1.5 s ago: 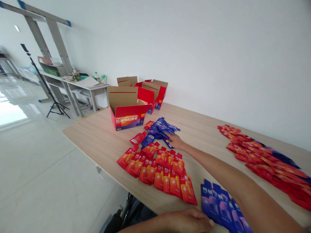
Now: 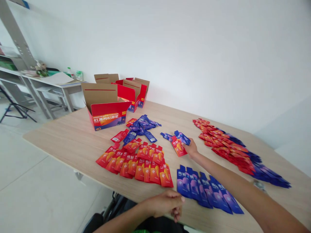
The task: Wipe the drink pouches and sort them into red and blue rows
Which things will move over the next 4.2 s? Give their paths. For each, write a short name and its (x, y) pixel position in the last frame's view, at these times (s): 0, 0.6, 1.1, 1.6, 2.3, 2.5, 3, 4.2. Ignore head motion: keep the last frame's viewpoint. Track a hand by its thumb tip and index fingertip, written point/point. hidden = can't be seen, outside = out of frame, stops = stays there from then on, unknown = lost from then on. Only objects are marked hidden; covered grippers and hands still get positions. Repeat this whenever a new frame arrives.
red drink pouch: (178, 147) (177, 161) (169, 197) (170, 199) (175, 194) (181, 192) (185, 165) (157, 153)
small stack of blue pouches: (183, 138) (183, 152) (167, 182) (164, 192) (165, 187) (167, 189) (169, 191) (170, 194)
left hand: (186, 198)/(178, 208) (166, 189)/(169, 169) (166, 189)/(177, 185) (172, 188)/(175, 184) (170, 180)/(170, 171) (169, 177)/(170, 174) (170, 177)/(174, 178) (170, 180)/(174, 179)
right hand: (182, 142)/(185, 140) (183, 158)/(184, 153) (177, 195)/(177, 176) (172, 202)/(173, 185) (177, 192)/(175, 183) (180, 191)/(176, 186) (185, 158)/(186, 168) (153, 159)/(157, 152)

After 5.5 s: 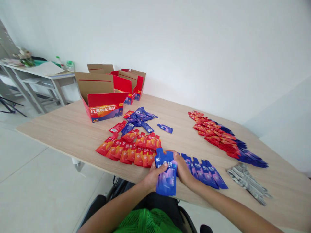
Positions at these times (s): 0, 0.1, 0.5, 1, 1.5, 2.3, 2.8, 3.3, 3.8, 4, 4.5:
small stack of blue pouches: (166, 173) (166, 175) (166, 171) (166, 169) (171, 170) (168, 174) (168, 173) (169, 174) stops
blue drink pouch: hidden hidden hidden hidden (184, 166) (193, 162) (198, 169) (191, 167) (189, 166) stops
blue drink pouch: (217, 177) (217, 177) (217, 177) (217, 177) (217, 177) (217, 177) (217, 177) (217, 177) (217, 177) (217, 177) (212, 172)
left hand: (167, 164)/(167, 162) (168, 163)/(167, 163) (167, 162)/(167, 161) (170, 164)/(169, 160) (177, 175)/(173, 169) (175, 171)/(173, 170) (175, 169)/(172, 171) (176, 169)/(173, 171) (179, 173)/(176, 170) (179, 172)/(176, 171) (177, 171)/(175, 169)
right hand: (173, 152)/(166, 154) (180, 158)/(170, 157) (169, 175)/(171, 163) (170, 159)/(168, 156) (182, 162)/(179, 169) (190, 155)/(186, 160) (197, 161)/(195, 161) (188, 160)/(190, 158) (189, 162)/(188, 161) (187, 163)/(186, 161) (206, 169)/(205, 167)

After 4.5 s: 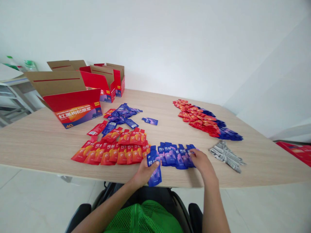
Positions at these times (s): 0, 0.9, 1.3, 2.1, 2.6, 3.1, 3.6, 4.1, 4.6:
small stack of blue pouches: (154, 168) (154, 169) (154, 169) (154, 169) (149, 160) (149, 161) (151, 163) stops
blue drink pouch: hidden hidden hidden hidden (151, 161) (182, 150) (193, 156) (190, 157) (189, 157)
right hand: (190, 153)/(189, 151) (203, 150)/(203, 153) (184, 151)/(184, 153) (184, 150)/(182, 155) (148, 171)/(151, 160) (181, 147)/(182, 146) (195, 151)/(194, 157) (191, 153)/(193, 157) (165, 152)/(164, 156)

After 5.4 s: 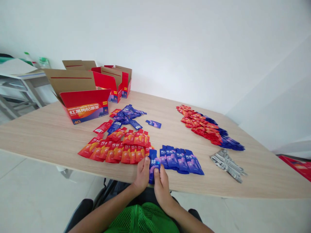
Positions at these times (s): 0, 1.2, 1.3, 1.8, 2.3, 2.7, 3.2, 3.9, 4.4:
small stack of blue pouches: (155, 166) (177, 159) stops
blue drink pouch: (136, 124) (136, 124) (136, 124) (136, 124) (136, 124) (137, 124) (156, 120) (193, 151) (202, 165)
left hand: (148, 158)/(150, 164) (152, 155)/(151, 164) (152, 155)/(151, 164) (152, 156)/(150, 166) (153, 157)/(152, 169) (151, 155)/(151, 167) (154, 155)/(151, 166) (161, 162)/(156, 170) (162, 164)/(156, 170)
right hand: (156, 169)/(153, 163) (178, 155)/(179, 153) (179, 155)/(179, 154) (163, 139)/(163, 136) (135, 126)/(140, 124) (136, 127)/(139, 124) (154, 119)/(156, 121) (195, 149)/(193, 148) (202, 162)/(200, 164)

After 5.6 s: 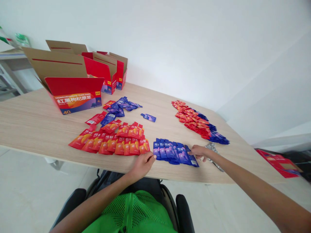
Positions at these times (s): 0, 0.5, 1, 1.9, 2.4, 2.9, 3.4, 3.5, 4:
blue drink pouch: (149, 117) (149, 117) (149, 117) (149, 117) (147, 117) (147, 121) (154, 125) (156, 123) (173, 129)
right hand: (186, 155)/(191, 152) (190, 154)/(193, 153) (189, 148)/(191, 150) (186, 140)/(186, 137) (148, 123)/(150, 115) (149, 124)/(151, 122) (155, 128)/(156, 126) (157, 127)/(157, 125) (169, 127)/(170, 130)

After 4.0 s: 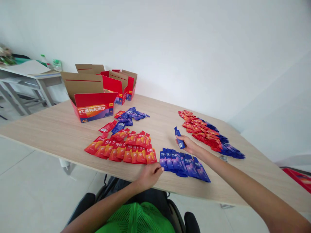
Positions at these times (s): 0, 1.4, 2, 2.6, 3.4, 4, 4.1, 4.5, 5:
blue drink pouch: (180, 139) (191, 164) hidden hidden hidden hidden hidden hidden hidden
bunch of blue pouches: hidden hidden (127, 120) (123, 120) (128, 119) (142, 115) (146, 115) (163, 127) (169, 153)
blue drink pouch: hidden hidden hidden hidden hidden (136, 118) (139, 116) (150, 134) (156, 160)
left hand: (162, 168)/(157, 174) (163, 170)/(159, 175) (163, 175)/(160, 179) (170, 193)/(163, 188) (171, 193)/(163, 187) (168, 188)/(161, 187) (167, 184)/(162, 185) (147, 168)/(163, 166) (142, 153)/(166, 167)
right hand: (176, 137)/(177, 140) (188, 160)/(187, 160) (137, 133)/(135, 130) (119, 127)/(117, 124) (132, 122)/(129, 118) (146, 117)/(144, 115) (150, 117)/(147, 115) (166, 131)/(164, 128) (173, 157)/(169, 154)

